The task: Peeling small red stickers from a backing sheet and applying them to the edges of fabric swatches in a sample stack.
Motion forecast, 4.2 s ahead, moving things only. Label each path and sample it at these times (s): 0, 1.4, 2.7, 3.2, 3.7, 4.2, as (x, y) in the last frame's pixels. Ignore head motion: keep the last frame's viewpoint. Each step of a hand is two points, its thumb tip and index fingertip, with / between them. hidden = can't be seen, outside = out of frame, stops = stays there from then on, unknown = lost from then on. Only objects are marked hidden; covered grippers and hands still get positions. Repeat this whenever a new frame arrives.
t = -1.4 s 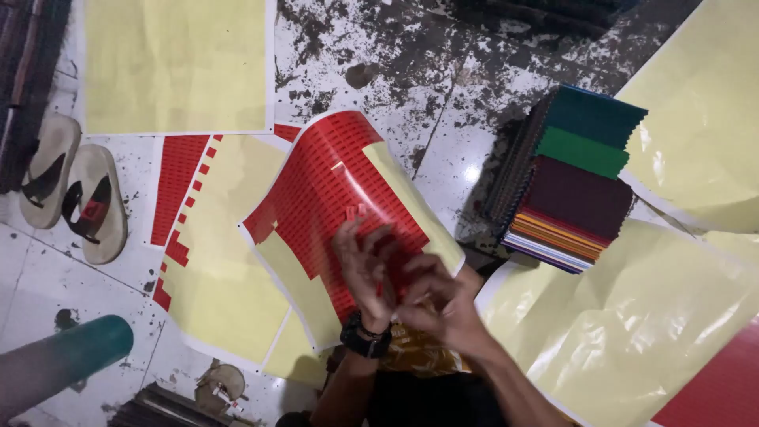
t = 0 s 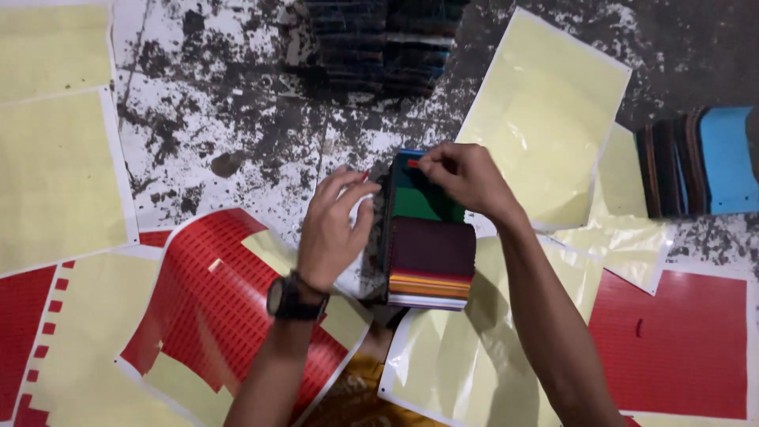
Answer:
left hand: (366, 200)/(377, 187) (373, 172)/(396, 154) (386, 180)/(412, 151) (379, 174)/(398, 164) (389, 169)/(400, 165) (366, 174)/(390, 158)
right hand: (426, 166)/(424, 164) (430, 161)/(432, 161) (420, 175)/(415, 173) (412, 164)/(411, 164) (427, 164)/(426, 133) (429, 169)/(435, 168)

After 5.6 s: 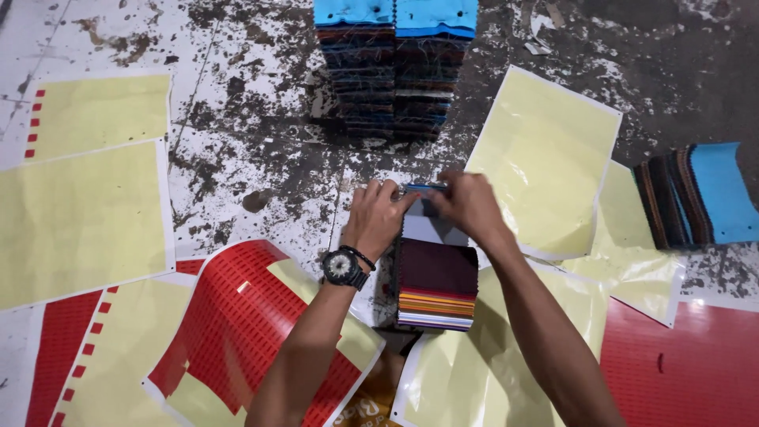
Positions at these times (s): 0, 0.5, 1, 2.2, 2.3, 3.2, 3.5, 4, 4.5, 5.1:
small red sticker: hidden hidden hidden (414, 216) (415, 217) (415, 195) (421, 197) hidden hidden hidden
small red sticker: hidden hidden hidden (402, 232) (404, 231) hidden hidden hidden (386, 232) hidden
left hand: (401, 197)/(416, 197) (382, 205)/(399, 195) (383, 198)/(398, 185) (423, 177)/(434, 172) (424, 177)/(434, 172) (390, 194)/(400, 189) (399, 205)/(413, 201) (396, 206)/(413, 202) (401, 186)/(411, 173) (388, 178)/(392, 169)
right hand: (431, 195)/(437, 184) (444, 197)/(444, 194) (439, 209)/(444, 201) (419, 220)/(416, 216) (421, 220)/(417, 218) (423, 201)/(421, 201) (420, 203)/(422, 200) (438, 203)/(437, 194) (433, 232)/(433, 219) (432, 207)/(429, 206)

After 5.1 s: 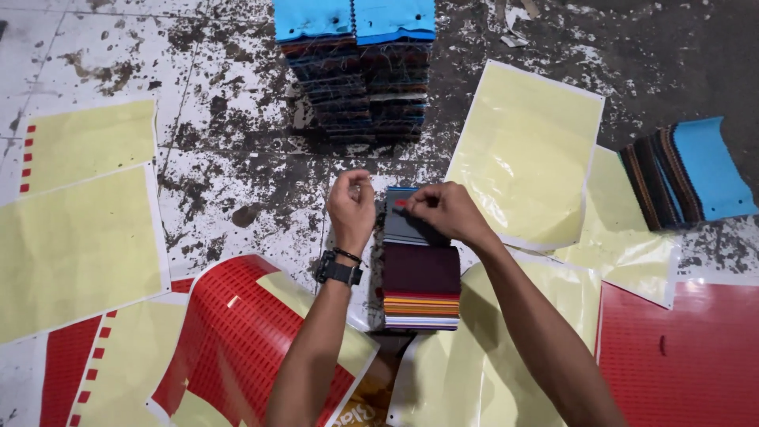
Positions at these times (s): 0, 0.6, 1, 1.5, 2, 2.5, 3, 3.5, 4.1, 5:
small red sticker: hidden hidden hidden (371, 232) (391, 231) (393, 205) (399, 200) (399, 202) hidden hidden
left hand: (364, 183)/(367, 174) (372, 204)/(390, 202) (369, 212)/(383, 201) (376, 184)/(391, 175) (384, 176)/(408, 174) (367, 198)/(367, 188) (395, 205)/(382, 188) (386, 203)/(374, 185) (393, 227)/(400, 218) (394, 230)/(401, 227)
right hand: (410, 209)/(407, 208) (400, 205)/(401, 204) (416, 203)/(413, 197) (404, 236)/(398, 224) (397, 231)/(395, 229) (402, 206)/(404, 208) (401, 205)/(405, 205) (419, 200)/(423, 201) (418, 238)/(420, 229) (421, 236)/(423, 236)

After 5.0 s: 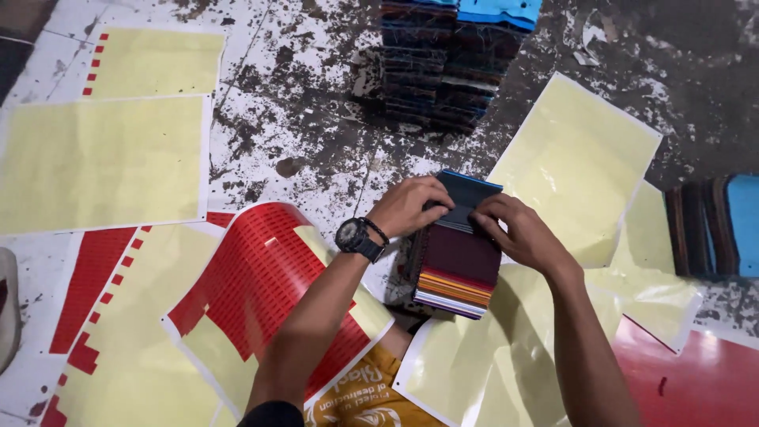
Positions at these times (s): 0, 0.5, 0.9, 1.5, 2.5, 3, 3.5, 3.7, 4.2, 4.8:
curled red sticker sheet: (275, 302) (275, 302) (267, 307) (267, 306) (266, 307) (264, 304) (264, 310) (262, 308) (260, 306) (257, 301)
left hand: (445, 208)/(451, 207) (305, 289)/(318, 277) (319, 320)/(322, 309) (330, 320)/(331, 314) (327, 321)/(309, 301) (334, 325)/(308, 295) (320, 313)/(293, 289) (321, 315)/(296, 291) (314, 307)/(288, 288) (268, 313)/(255, 290)
right hand: (473, 218)/(472, 220) (375, 312)/(363, 299) (341, 318)/(352, 309) (350, 311)/(357, 293) (335, 307)/(349, 295) (343, 323)/(346, 311) (332, 306)/(344, 297) (332, 306)/(340, 300) (329, 299)/(343, 287) (303, 351)/(316, 344)

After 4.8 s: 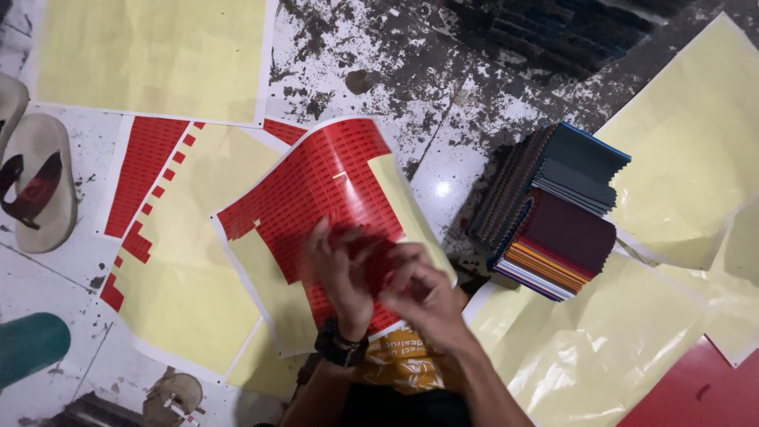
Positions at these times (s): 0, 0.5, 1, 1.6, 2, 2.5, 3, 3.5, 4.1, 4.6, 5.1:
multicolored fabric swatch stack: (557, 210) (557, 210) (557, 210) (557, 210) (557, 210) (557, 210) (557, 210) (557, 210) (552, 215) (558, 215) (571, 218)
small red sticker: hidden hidden hidden hidden hidden hidden (634, 161) (569, 140) (570, 142) hidden hidden
left hand: (340, 250)/(327, 222) (332, 256)/(324, 224) (334, 252)/(334, 228) (325, 247)/(325, 216) (361, 223)/(383, 200) (570, 270)/(577, 284) (546, 205)/(545, 185) (527, 144)/(549, 141) (549, 138)/(562, 140) (536, 131)/(565, 113) (556, 151)/(602, 131)
right hand: (379, 301)/(393, 296) (397, 244)/(408, 238) (395, 244)/(407, 240) (400, 246)/(407, 247) (402, 295)/(421, 277) (585, 297)/(581, 285) (634, 168)/(634, 163) (579, 147)/(576, 149) (578, 156)/(591, 131) (590, 163)/(600, 159) (587, 156)/(585, 152)

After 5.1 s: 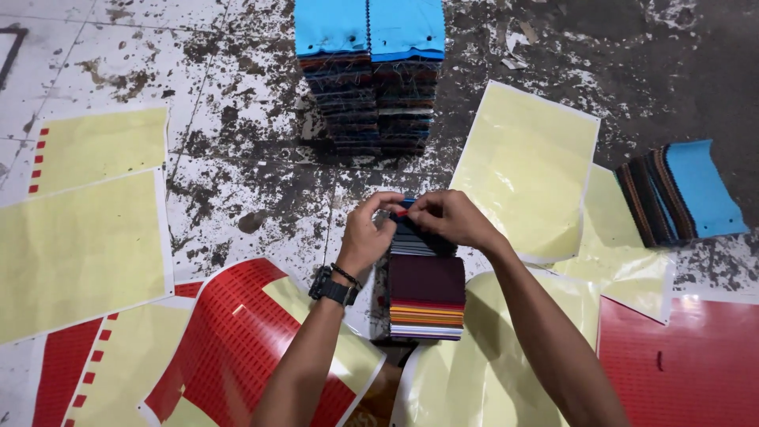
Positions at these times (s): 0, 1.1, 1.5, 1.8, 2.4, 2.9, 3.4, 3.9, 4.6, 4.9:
small red sticker: hidden hidden (389, 205) (400, 214) (404, 211) (405, 211) hidden hidden hidden hidden
left hand: (386, 225)/(406, 200) (382, 216)/(397, 210) (371, 218)/(383, 194) (382, 218)/(396, 195) (370, 212)/(385, 202) (385, 219)/(398, 215) (365, 218)/(381, 203) (393, 211)/(403, 193) (376, 220)/(389, 214) (381, 222)/(392, 221)
right hand: (411, 219)/(410, 215) (420, 215)/(421, 204) (419, 234)/(418, 225) (414, 217)/(411, 214) (414, 214)/(415, 216) (418, 217)/(418, 199) (429, 223)/(431, 216) (413, 221)/(410, 219) (410, 211)/(413, 215) (409, 213)/(412, 214)

